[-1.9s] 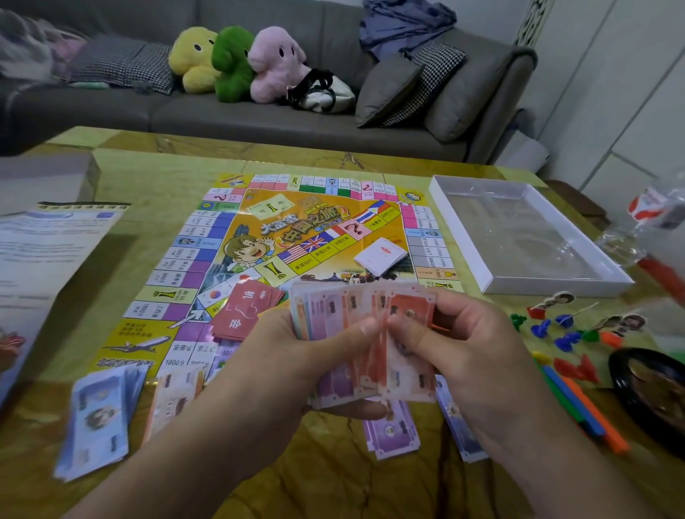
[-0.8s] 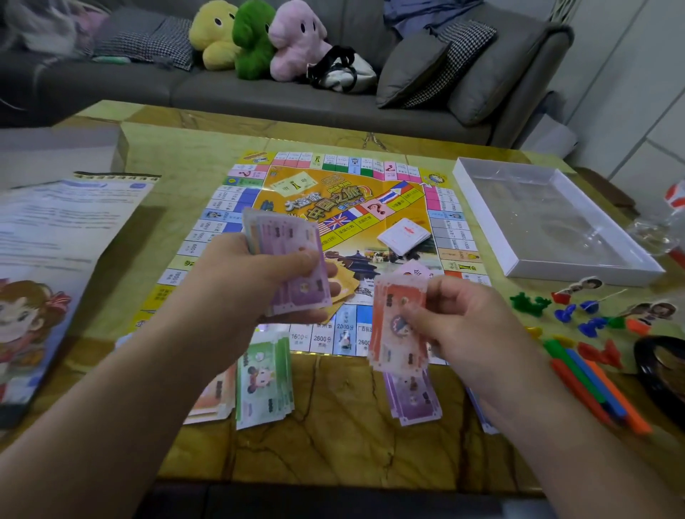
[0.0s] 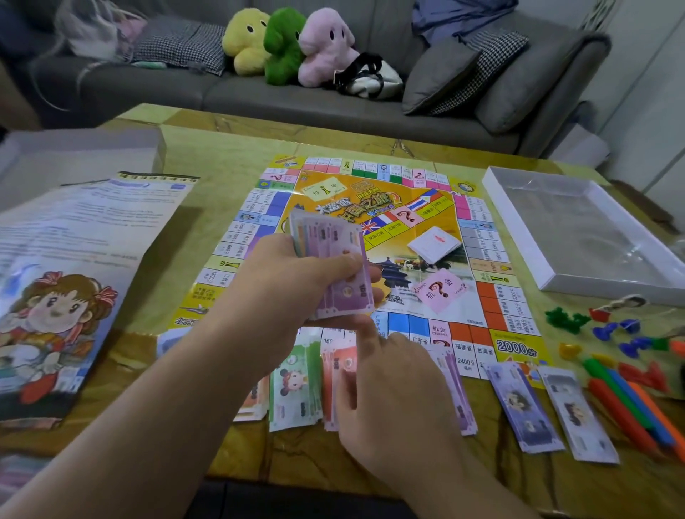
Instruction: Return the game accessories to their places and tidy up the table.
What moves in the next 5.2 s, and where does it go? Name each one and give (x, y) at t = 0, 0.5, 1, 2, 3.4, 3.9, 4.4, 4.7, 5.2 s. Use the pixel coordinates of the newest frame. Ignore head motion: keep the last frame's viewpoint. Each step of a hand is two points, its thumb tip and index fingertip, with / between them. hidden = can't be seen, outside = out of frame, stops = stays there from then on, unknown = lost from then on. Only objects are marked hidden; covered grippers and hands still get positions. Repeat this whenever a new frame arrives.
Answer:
stack of mixed play money: (334, 265) (408, 311) (417, 318) (411, 314) (406, 306) (402, 311) (364, 291) (386, 297) (423, 320)
red play money notes: (340, 380) (396, 398) stops
purple play money notes: (338, 268) (421, 313) (456, 317) (471, 312) (477, 307) (454, 312) (459, 339) (432, 371) (447, 401)
blue play money notes: hidden hidden hidden hidden hidden (413, 313) (372, 292) (394, 298) (447, 320)
left hand: (360, 258)/(359, 250) (442, 303)/(450, 304) (450, 318)/(460, 314) (444, 305)/(443, 296) (446, 308)/(443, 295) (442, 313)/(439, 304) (394, 281)/(388, 275) (413, 287)/(410, 276) (456, 310)/(465, 314)
right hand: (322, 379)/(342, 332) (426, 302)/(432, 284) (452, 310)/(445, 300) (463, 307)/(456, 293) (474, 299)/(464, 285) (459, 305)/(444, 301) (465, 330)/(464, 324) (431, 380)/(447, 337) (448, 319)/(461, 315)

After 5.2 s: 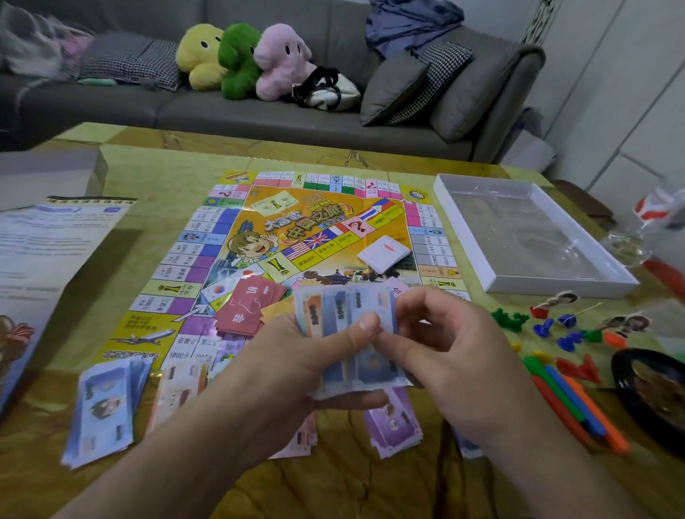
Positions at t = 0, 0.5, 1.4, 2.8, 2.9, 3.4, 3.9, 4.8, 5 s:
stack of mixed play money: (348, 337) (339, 328) (332, 325) (135, 239) (145, 238) (307, 317) (252, 268) (292, 299) (343, 325)
blue play money notes: (371, 335) (404, 324) (395, 325) (89, 407) (101, 401) stops
orange play money note: hidden hidden (332, 317) (133, 239) (146, 235) (347, 326) (351, 355) (170, 386) (170, 386)
green play money notes: hidden hidden hidden hidden hidden (307, 317) (254, 271) (302, 301) (354, 328)
left hand: (376, 325)/(389, 327) (369, 327)/(371, 312) (368, 325)/(371, 312) (141, 241)/(173, 237) (157, 242)/(186, 231) (347, 329)/(359, 320) (270, 266)/(282, 272) (321, 308)/(326, 304) (373, 339)/(380, 329)
right hand: (374, 334)/(385, 328) (400, 315)/(391, 300) (392, 317)/(378, 305) (92, 390)/(110, 359) (123, 376)/(137, 351) (347, 306)/(356, 317) (358, 327)/(358, 306) (352, 292)/(347, 294) (373, 306)/(378, 318)

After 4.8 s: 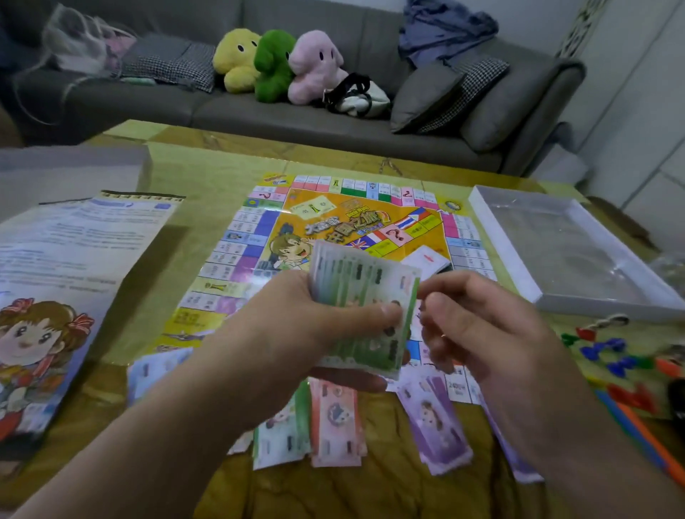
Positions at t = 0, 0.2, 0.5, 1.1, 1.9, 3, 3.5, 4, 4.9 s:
stack of mixed play money: (364, 308) (412, 337) (419, 333) (401, 326) (389, 324) (299, 268) (418, 343) (424, 334) (414, 334)
green play money notes: (372, 310) (448, 340) (495, 338) (503, 342) (482, 340) (265, 421) (337, 460) stops
teal play money notes: hidden hidden hidden (399, 313) (392, 321) (305, 270) (429, 347) (465, 340) (468, 341)
left hand: (396, 319)/(398, 315) (450, 354)/(453, 345) (439, 339)/(451, 332) (441, 329)/(449, 320) (434, 342)/(431, 324) (319, 270)/(333, 273) (455, 353)/(461, 344) (447, 337)/(454, 328) (445, 333)/(449, 325)
right hand: (431, 305)/(421, 306) (440, 320)/(446, 333) (465, 315)/(471, 325) (457, 331)/(446, 316) (459, 314)/(442, 322) (286, 399)/(288, 334) (435, 320)/(448, 333) (473, 318)/(464, 313) (464, 324)/(446, 310)

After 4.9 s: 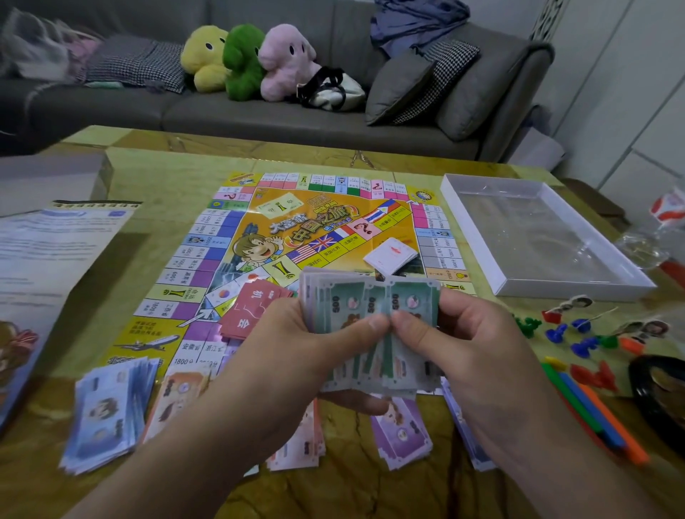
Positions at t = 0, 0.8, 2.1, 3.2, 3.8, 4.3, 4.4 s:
stack of mixed play money: (353, 330) (346, 327) (346, 320) (310, 292) (283, 275) (258, 259) (257, 258)
teal play money notes: (407, 334) (419, 335) (413, 326) (437, 356) (391, 383) (279, 411) (287, 415)
blue play money notes: hidden hidden (368, 315) (323, 297) (294, 280) (268, 263) (268, 262)
left hand: (380, 327)/(390, 318) (387, 333)/(398, 321) (377, 328)/(385, 311) (334, 292)/(331, 276) (306, 273)/(306, 262) (281, 259)/(281, 247) (279, 259)/(278, 246)
right hand: (400, 316)/(387, 303) (408, 317)/(392, 305) (406, 304)/(395, 292) (437, 340)/(434, 304) (390, 360)/(382, 328) (278, 387)/(274, 350) (287, 390)/(279, 358)

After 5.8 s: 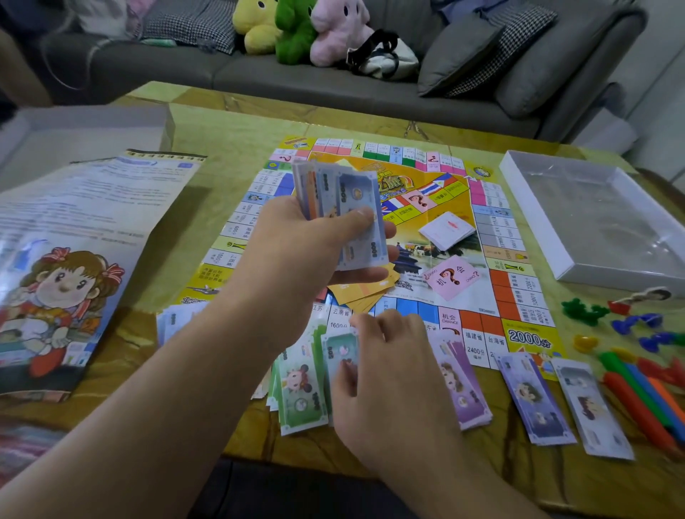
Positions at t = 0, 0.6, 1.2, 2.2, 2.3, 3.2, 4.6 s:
stack of mixed play money: (345, 217) (434, 285) (424, 281) (222, 182) (238, 182) (436, 288) (270, 206)
teal play money notes: (342, 364) (354, 394) stops
blue play money notes: (359, 219) (457, 290) (492, 290) (172, 340) (190, 342) stops
orange play money note: hidden hidden (437, 276) (217, 180) (235, 179) (497, 299) (283, 337)
left hand: (366, 214)/(365, 204) (468, 291)/(483, 288) (459, 285)/(469, 285) (227, 168)/(261, 190) (244, 172)/(277, 188) (472, 291)/(487, 299) (295, 194)/(314, 214)
right hand: (328, 350)/(349, 301) (472, 265)/(472, 280) (479, 275)/(480, 261) (181, 327)/(187, 307) (183, 326)/(206, 295) (490, 286)/(488, 292) (296, 325)/(303, 297)

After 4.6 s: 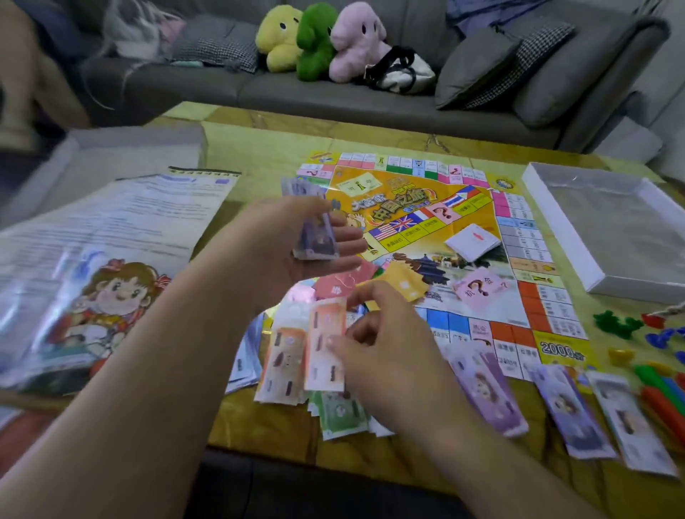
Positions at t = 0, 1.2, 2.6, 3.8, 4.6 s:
stack of mixed play money: (310, 222) (486, 298) (479, 300) (468, 301) (498, 316)
orange play money note: (325, 345) (294, 345) stops
dark violet play money notes: (315, 227) (529, 308) (530, 309) (530, 313) (563, 391)
left hand: (334, 210)/(350, 229) (507, 296)/(524, 297) (509, 295)/(508, 298) (504, 309)/(497, 303) (522, 318)/(526, 311)
right hand: (334, 334)/(342, 307) (538, 279)/(542, 295) (522, 287)/(512, 279) (535, 295)/(530, 297) (555, 393)/(571, 339)

